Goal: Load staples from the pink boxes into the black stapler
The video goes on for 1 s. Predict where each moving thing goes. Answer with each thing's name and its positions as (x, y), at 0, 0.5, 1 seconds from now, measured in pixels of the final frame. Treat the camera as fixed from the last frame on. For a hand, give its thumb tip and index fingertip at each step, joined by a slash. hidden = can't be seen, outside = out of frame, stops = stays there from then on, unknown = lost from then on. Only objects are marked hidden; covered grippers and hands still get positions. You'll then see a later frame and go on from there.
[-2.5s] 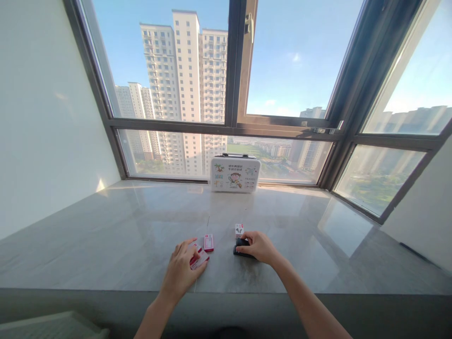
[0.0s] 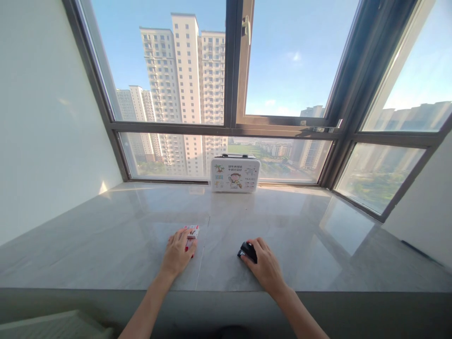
left hand: (194, 240)/(194, 230) (229, 259)/(231, 247) (193, 239)/(195, 226)

